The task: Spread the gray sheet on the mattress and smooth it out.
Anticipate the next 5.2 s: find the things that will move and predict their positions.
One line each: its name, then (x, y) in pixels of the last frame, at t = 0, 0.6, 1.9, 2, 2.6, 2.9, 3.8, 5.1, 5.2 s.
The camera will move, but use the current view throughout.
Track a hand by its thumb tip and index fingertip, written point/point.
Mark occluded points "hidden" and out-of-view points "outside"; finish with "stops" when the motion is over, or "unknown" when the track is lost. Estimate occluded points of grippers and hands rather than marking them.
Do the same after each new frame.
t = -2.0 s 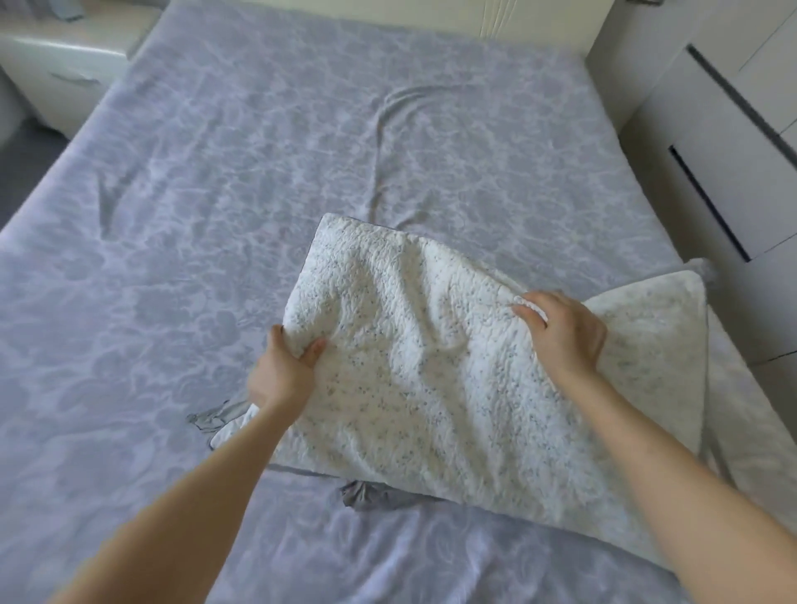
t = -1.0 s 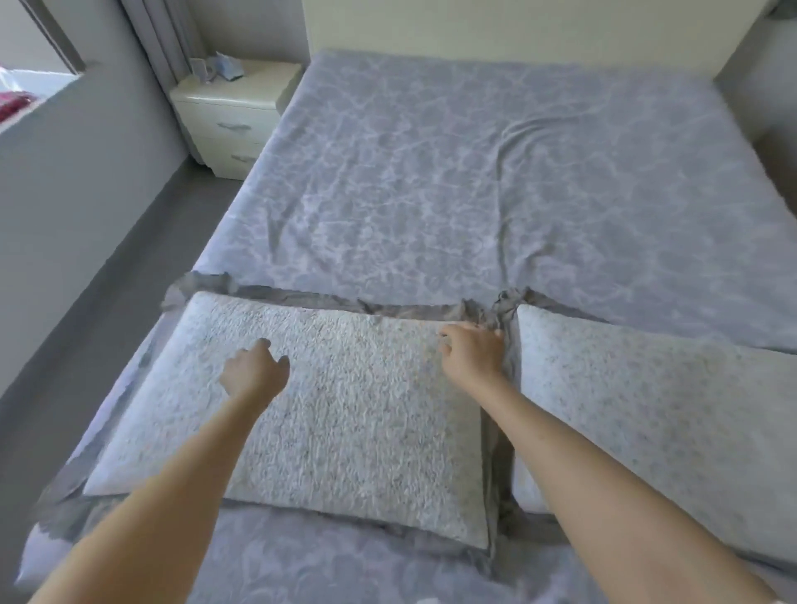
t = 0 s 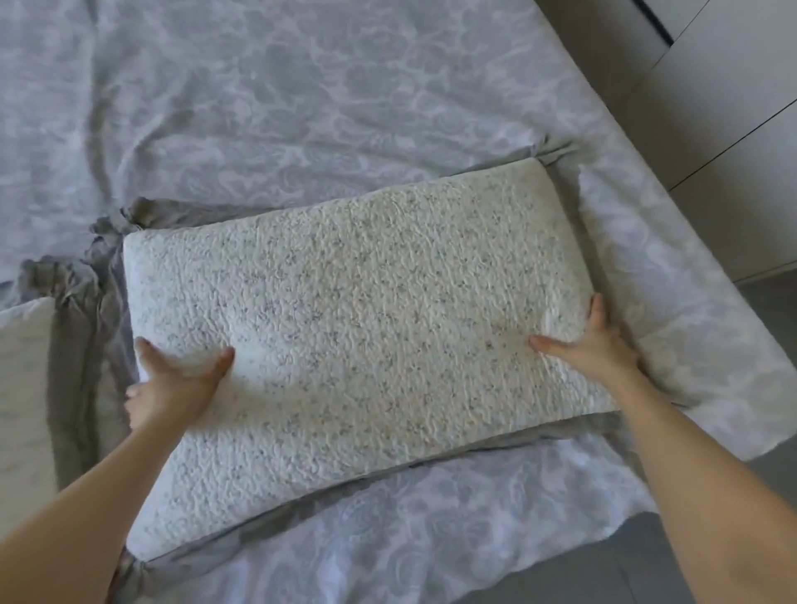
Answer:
white floral pillow with gray trim: (361, 336) (374, 329) outside outside outside outside outside hidden hidden
gray patterned bed sheet: (249, 112) (249, 112) (249, 112) (249, 112) (249, 112) (375, 332) (443, 346) (611, 311) (621, 299)
left hand: (233, 350)/(139, 340) (112, 265)/(52, 252) outside outside (469, 510)/(471, 462) (443, 514)/(466, 472) (452, 489)/(471, 457) (649, 341)/(667, 312) (652, 323)/(681, 298)
right hand: (525, 336)/(599, 294) (534, 261)/(572, 185) outside outside outside (425, 588)/outside (541, 572)/outside (731, 451)/(727, 469) (733, 460)/(724, 467)

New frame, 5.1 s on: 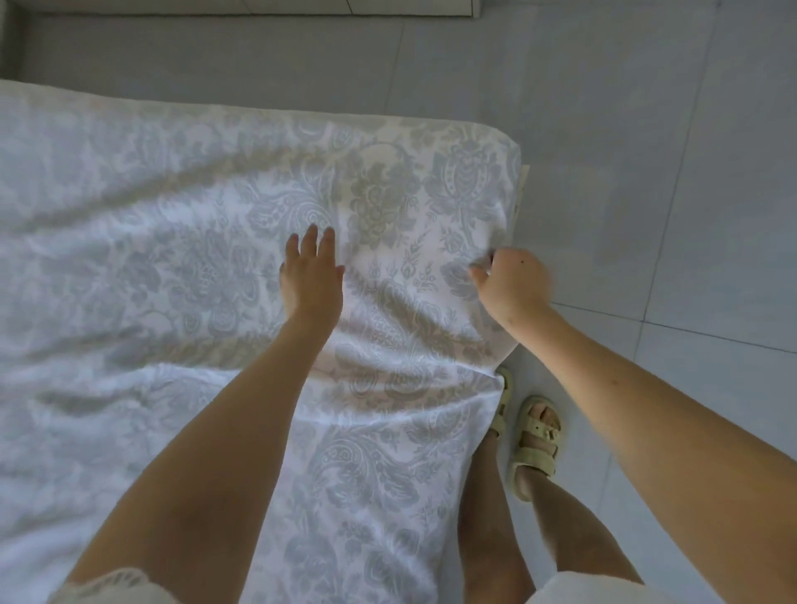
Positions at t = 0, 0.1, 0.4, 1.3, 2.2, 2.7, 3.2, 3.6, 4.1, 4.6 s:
gray patterned bed sheet: (224, 336) (219, 319) (286, 313) (280, 289) (303, 286) (330, 284) (343, 303) (189, 357) stops
left hand: (338, 260)/(321, 221) (328, 239)/(317, 195) (310, 183)/(303, 160) (317, 166)/(316, 169) (401, 130)/(401, 120) (407, 63)/(403, 72) (466, 113)/(458, 130) (362, 204)/(354, 182) (346, 563)/(319, 539) outside
right hand: (478, 259)/(490, 278) (494, 259)/(492, 275) (499, 244)/(506, 263) (480, 252)/(458, 238) (494, 155)/(505, 170) (539, 115)/(526, 117) (529, 177)/(548, 183) (452, 358)/(454, 330) (420, 483)/(394, 434) outside

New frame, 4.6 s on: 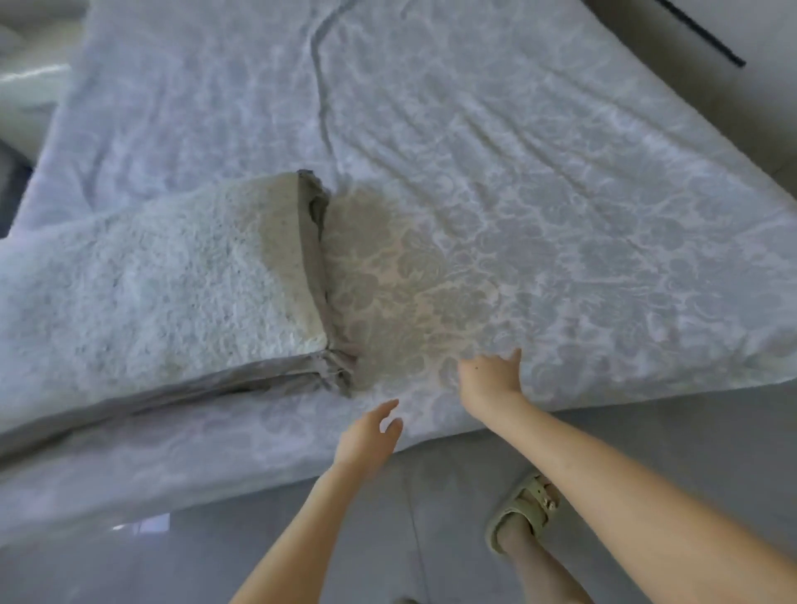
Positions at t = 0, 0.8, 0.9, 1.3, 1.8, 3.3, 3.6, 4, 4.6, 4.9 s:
gray patterned bed sheet: (398, 187) (398, 187) (398, 187) (398, 187) (113, 473) (79, 491) (84, 487) (72, 480) (78, 476) (81, 472)
left hand: (400, 413)/(396, 393) outside outside/(37, 596) (105, 540)/(117, 523) (110, 516)/(135, 486) (51, 563)/(62, 547) outside outside outside/(5, 517) outside/(32, 507)
right hand: (480, 380)/(467, 377) (24, 537)/(39, 535) (30, 533)/(46, 528) (25, 536)/(48, 511) (59, 542)/(66, 507) outside outside outside outside/(12, 519) (24, 545)/(26, 506)

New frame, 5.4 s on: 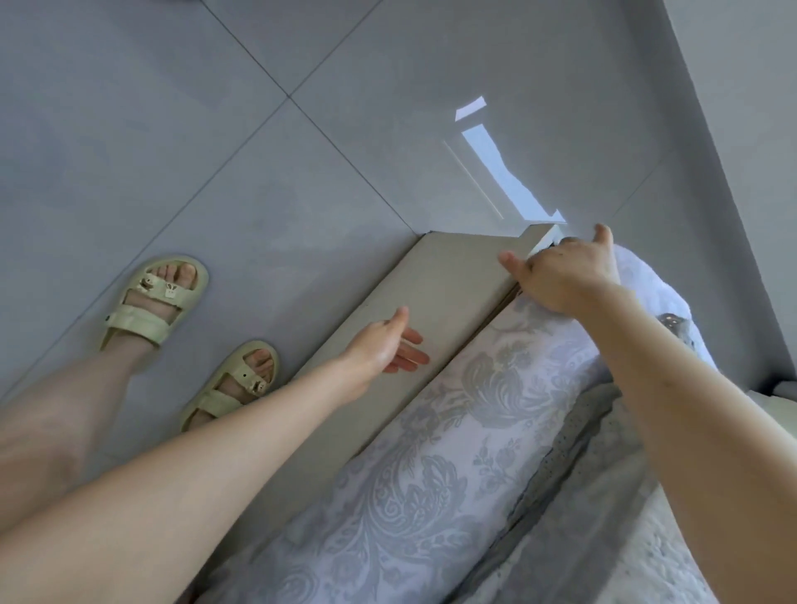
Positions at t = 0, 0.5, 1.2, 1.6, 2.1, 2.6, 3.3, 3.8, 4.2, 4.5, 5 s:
gray patterned bed sheet: (448, 461) (412, 560) outside outside outside outside outside outside outside outside outside
left hand: (404, 306)/(423, 341) (252, 453)/(268, 490) (207, 562)/outside outside (262, 589)/(292, 584) outside outside outside outside outside outside
right hand: (505, 253)/(548, 301) (345, 467)/(370, 475) (231, 570)/(278, 572) (216, 568)/(272, 549) (231, 572)/(296, 526) (181, 582)/(236, 569) outside outside outside outside outside

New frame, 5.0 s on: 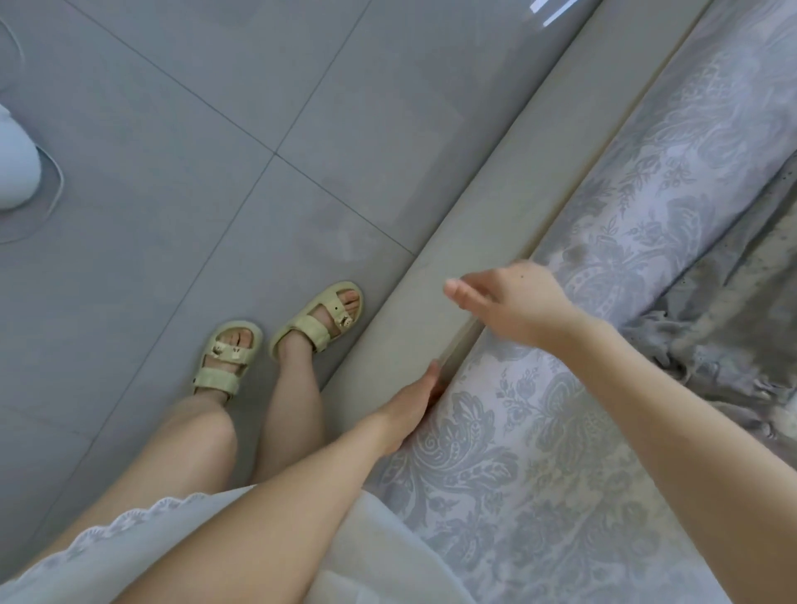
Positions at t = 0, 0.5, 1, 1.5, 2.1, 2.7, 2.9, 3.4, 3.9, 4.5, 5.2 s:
gray patterned bed sheet: (560, 436) (491, 536) (474, 500) (465, 541) (460, 591) outside outside outside outside outside outside
left hand: (437, 356)/(458, 383) (337, 404)/(370, 434) (326, 461)/(360, 474) (358, 475)/(374, 484) (253, 539)/(270, 583) (171, 602)/outside outside outside outside outside outside
right hand: (437, 281)/(480, 312) (363, 398)/(414, 422) (349, 448)/(389, 429) (333, 443)/(387, 478) (291, 558)/(334, 563) (240, 578)/(283, 566) outside/(269, 593) (230, 593)/(287, 564) outside outside outside

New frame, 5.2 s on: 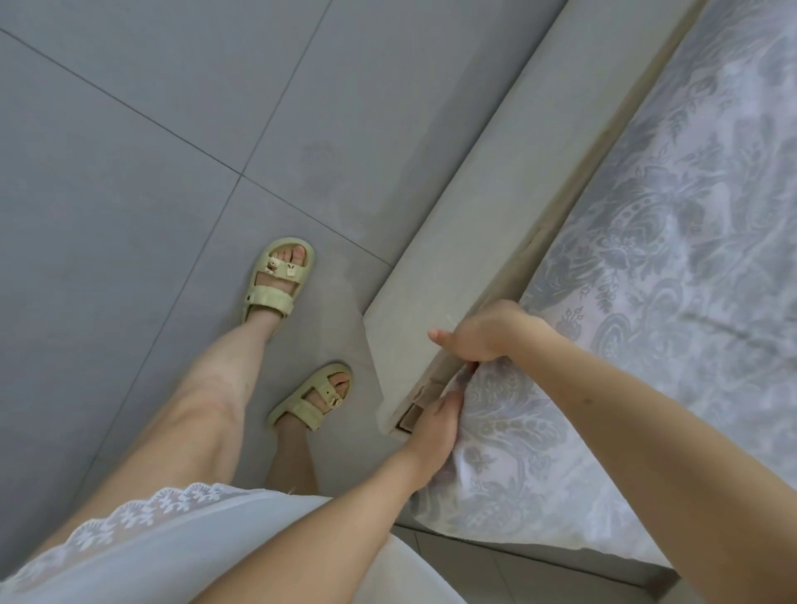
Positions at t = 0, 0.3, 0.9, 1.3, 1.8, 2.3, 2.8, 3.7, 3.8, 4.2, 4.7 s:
gray patterned bed sheet: (660, 324) (649, 337) outside outside outside outside outside outside outside outside outside
left hand: (459, 380)/(488, 377) (428, 369)/(436, 390) (477, 413)/(475, 404) (554, 519)/(573, 500) (541, 519)/(538, 504) (581, 518)/(596, 500) (624, 530)/(648, 512) (688, 536)/(711, 518) (684, 542)/(704, 522) (687, 544)/(681, 526) (710, 558)/(728, 537)
right hand: (427, 329)/(466, 356) (417, 326)/(458, 340) (592, 443)/(571, 449) (530, 522)/(507, 516) (527, 504)/(515, 508) (510, 515)/(501, 530) (615, 531)/(589, 507) (651, 554)/(612, 531) (661, 548)/(631, 525) (634, 557)/(631, 576) (694, 560)/(667, 540)

